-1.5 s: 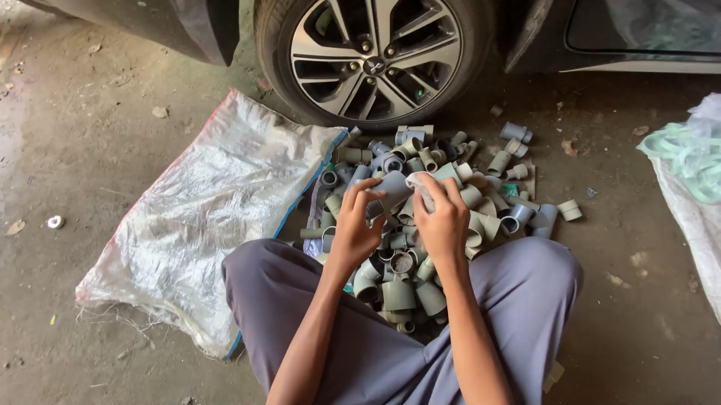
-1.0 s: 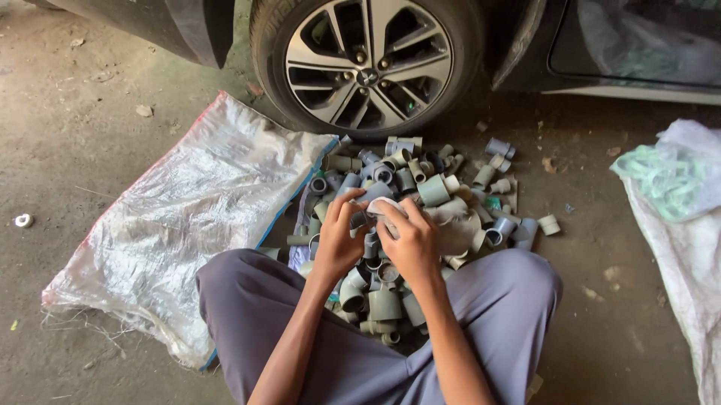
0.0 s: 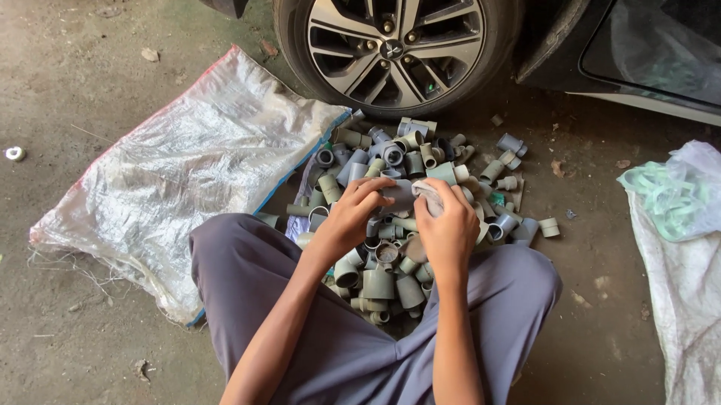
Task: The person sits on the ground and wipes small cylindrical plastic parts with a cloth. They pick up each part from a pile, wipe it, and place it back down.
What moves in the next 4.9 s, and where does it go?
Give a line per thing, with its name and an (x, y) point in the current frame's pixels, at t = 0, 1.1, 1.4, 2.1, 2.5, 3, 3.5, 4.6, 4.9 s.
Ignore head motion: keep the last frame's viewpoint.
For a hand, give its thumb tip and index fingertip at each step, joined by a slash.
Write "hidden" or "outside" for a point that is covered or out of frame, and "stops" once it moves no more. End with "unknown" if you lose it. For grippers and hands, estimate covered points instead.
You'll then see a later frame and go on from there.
gray threaded PVC adapter: (395, 197) (382, 176) (373, 173) (391, 162) (407, 164) (402, 163) (407, 168) (400, 168) (400, 170)
dirty off-white cloth: (429, 197) (399, 190) (395, 187) (427, 190) (457, 182) (433, 188) (423, 196) (443, 198) (443, 204)
left hand: (378, 203)/(387, 206) (381, 195)/(358, 152) (372, 185)/(353, 158) (378, 173)/(359, 146) (392, 177)/(379, 148) (393, 171)/(375, 151) (400, 185)/(392, 152) (373, 181)/(379, 170) (376, 185)/(375, 173)
right hand: (424, 198)/(425, 184) (392, 184)/(399, 173) (388, 187)/(390, 179) (423, 192)/(423, 183) (451, 182)/(453, 175) (426, 189)/(428, 180) (413, 193)/(415, 184) (437, 192)/(439, 184) (437, 200)/(440, 193)

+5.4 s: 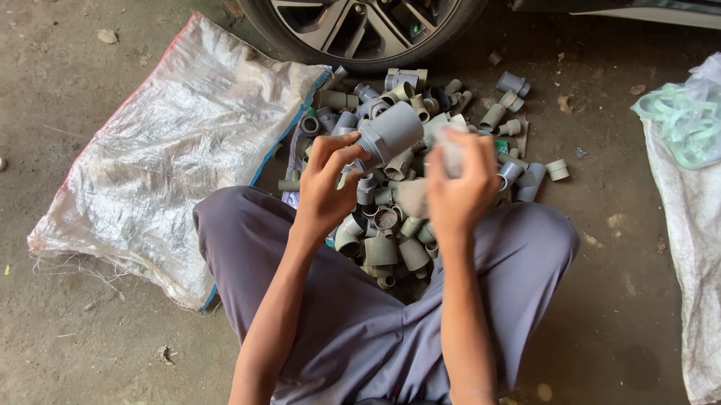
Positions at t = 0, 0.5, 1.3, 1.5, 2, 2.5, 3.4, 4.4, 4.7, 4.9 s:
gray threaded PVC adapter: (386, 135) (388, 140) (386, 145) (394, 179) (397, 196) (394, 193) (347, 142) (354, 139) (353, 146) (354, 146)
dirty off-white cloth: (446, 154) (472, 150) (458, 149) (447, 150) (429, 178) (426, 174) (428, 183) (380, 162) (385, 163) (385, 167)
left hand: (359, 166)/(364, 154) (358, 162)/(359, 149) (357, 157)/(372, 144) (367, 173)/(381, 155) (376, 181)/(392, 165) (371, 185)/(388, 171) (302, 128)/(332, 132) (336, 146)/(322, 138) (353, 152)/(332, 138) (354, 151)/(334, 135)
right hand: (440, 147)/(443, 135) (477, 138)/(479, 126) (471, 141)/(460, 134) (447, 155)/(444, 160) (434, 173)/(427, 193) (435, 160)/(426, 189) (482, 130)/(419, 134) (379, 153)/(381, 159) (378, 159)/(381, 163) (379, 164)/(383, 174)

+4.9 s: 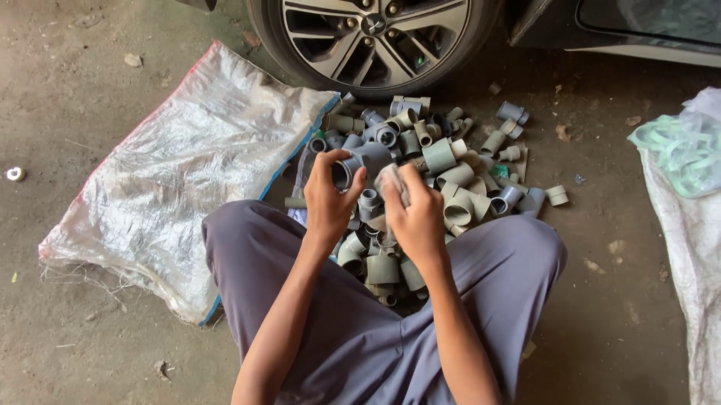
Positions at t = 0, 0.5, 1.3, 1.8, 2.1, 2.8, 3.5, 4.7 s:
gray threaded PVC adapter: (362, 164) (359, 166) (191, 275) stops
green PVC adapter with hex collar: hidden hidden (269, 218) (269, 218) (264, 210) (354, 164) (381, 198) (394, 204)
dirty off-white cloth: (391, 183) (387, 203) (234, 373) (384, 347) (431, 348) (401, 225) (415, 201) (414, 194)
left hand: (363, 168)/(345, 153) (357, 177)/(337, 159) (184, 273)/(169, 279) (243, 235)/(244, 221) (262, 217)/(264, 215) (362, 178)/(338, 149) (390, 209)/(369, 177) (399, 211)/(384, 185)
right hand: (386, 180)/(389, 189) (390, 171)/(394, 175) (246, 359)/(260, 350) (428, 322)/(411, 317) (487, 324)/(461, 320) (415, 203)/(418, 197) (407, 199)/(413, 184) (408, 200)/(405, 190)

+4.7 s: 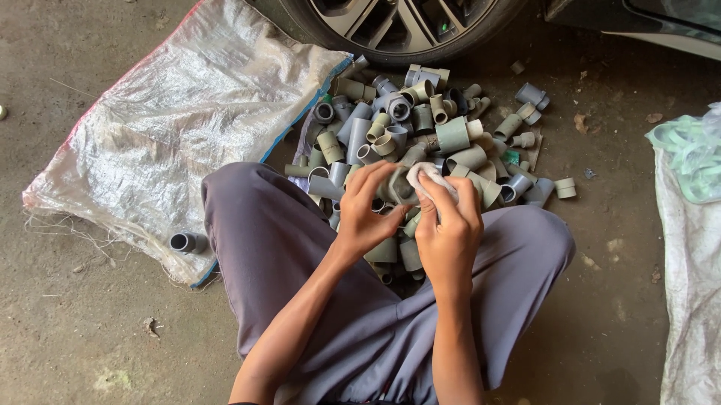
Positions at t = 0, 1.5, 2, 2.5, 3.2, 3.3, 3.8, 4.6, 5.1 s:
green PVC adapter with hex collar: (402, 186) (403, 208) (392, 187) (401, 196) (397, 182) (403, 183) (401, 192) (386, 200) (386, 199)
dirty off-white cloth: (429, 180) (427, 191) (425, 192) (421, 191) (411, 197) (417, 196) (438, 213) (412, 235) (431, 247)
left hand: (409, 195)/(397, 166) (397, 221)/(407, 182) (387, 203)/(394, 165) (398, 214)/(408, 174) (388, 201)/(396, 159) (393, 206)/(400, 162) (413, 215)/(407, 169) (381, 198)/(397, 190) (394, 207)/(393, 180)
right hand: (422, 186)/(420, 174) (430, 190)/(407, 188) (430, 199)/(408, 193) (417, 194)/(405, 187) (414, 200)/(396, 193) (420, 200)/(402, 195) (454, 186)/(459, 169) (404, 211)/(397, 208) (441, 226)/(432, 204)

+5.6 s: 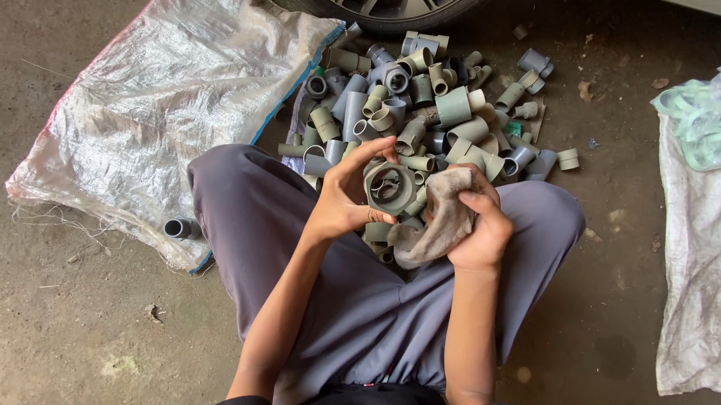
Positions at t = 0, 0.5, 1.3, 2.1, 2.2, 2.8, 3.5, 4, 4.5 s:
green PVC adapter with hex collar: (389, 187) (365, 145) (373, 154) (387, 157) (390, 159) (393, 184) (386, 208) (390, 196) (375, 178)
dirty off-white cloth: (439, 216) (417, 192) (399, 192) (418, 181) (402, 176) (431, 184) (409, 214) (451, 188) (421, 206)
left hand: (401, 225)/(389, 137) (338, 138)/(369, 125) (368, 152)/(367, 122) (361, 149)/(373, 127) (365, 151)/(375, 126) (368, 160)/(392, 144) (389, 179)/(413, 174) (376, 163)/(408, 162) (353, 144)/(390, 143)
right hand: (460, 200)/(448, 176) (431, 175)/(425, 149) (398, 180)/(387, 178) (426, 179)/(425, 156) (404, 189)/(404, 164) (437, 178)/(433, 160) (416, 205)/(396, 220) (461, 180)/(444, 189) (432, 180)/(429, 165)

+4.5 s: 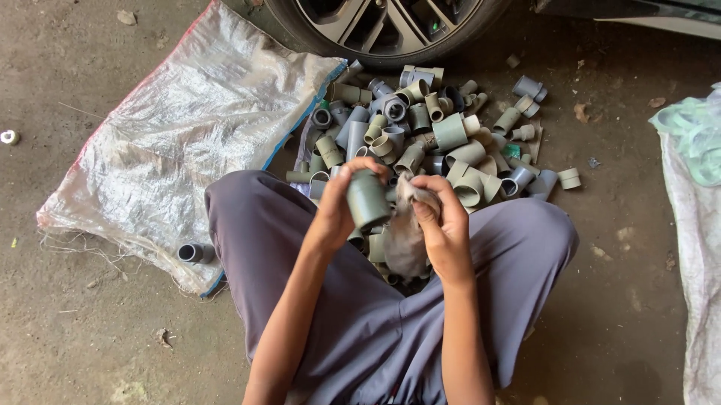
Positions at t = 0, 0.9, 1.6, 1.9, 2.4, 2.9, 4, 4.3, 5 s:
green PVC adapter with hex collar: (367, 199) (354, 241) (384, 184) (391, 147) (427, 118) (430, 121) (421, 122) (414, 123) (446, 121)
dirty off-white cloth: (409, 223) (395, 267) (404, 245) (416, 228) (444, 196) (452, 152) (394, 326) (459, 175) (488, 156)
left hand: (346, 169)/(381, 167) (322, 208)/(355, 199) (333, 151)/(378, 139) (363, 140)/(371, 117) (423, 143)/(407, 98) (422, 148)/(410, 110) (416, 153)/(395, 106) (410, 151)/(386, 108) (428, 145)/(435, 104)
right hand: (418, 199)/(415, 185) (416, 250)/(408, 231) (425, 195)/(414, 172) (431, 173)/(420, 171) (468, 152)/(456, 166) (455, 149)/(458, 127) (426, 284)/(442, 278) (453, 165)/(475, 146) (486, 147)/(495, 132)

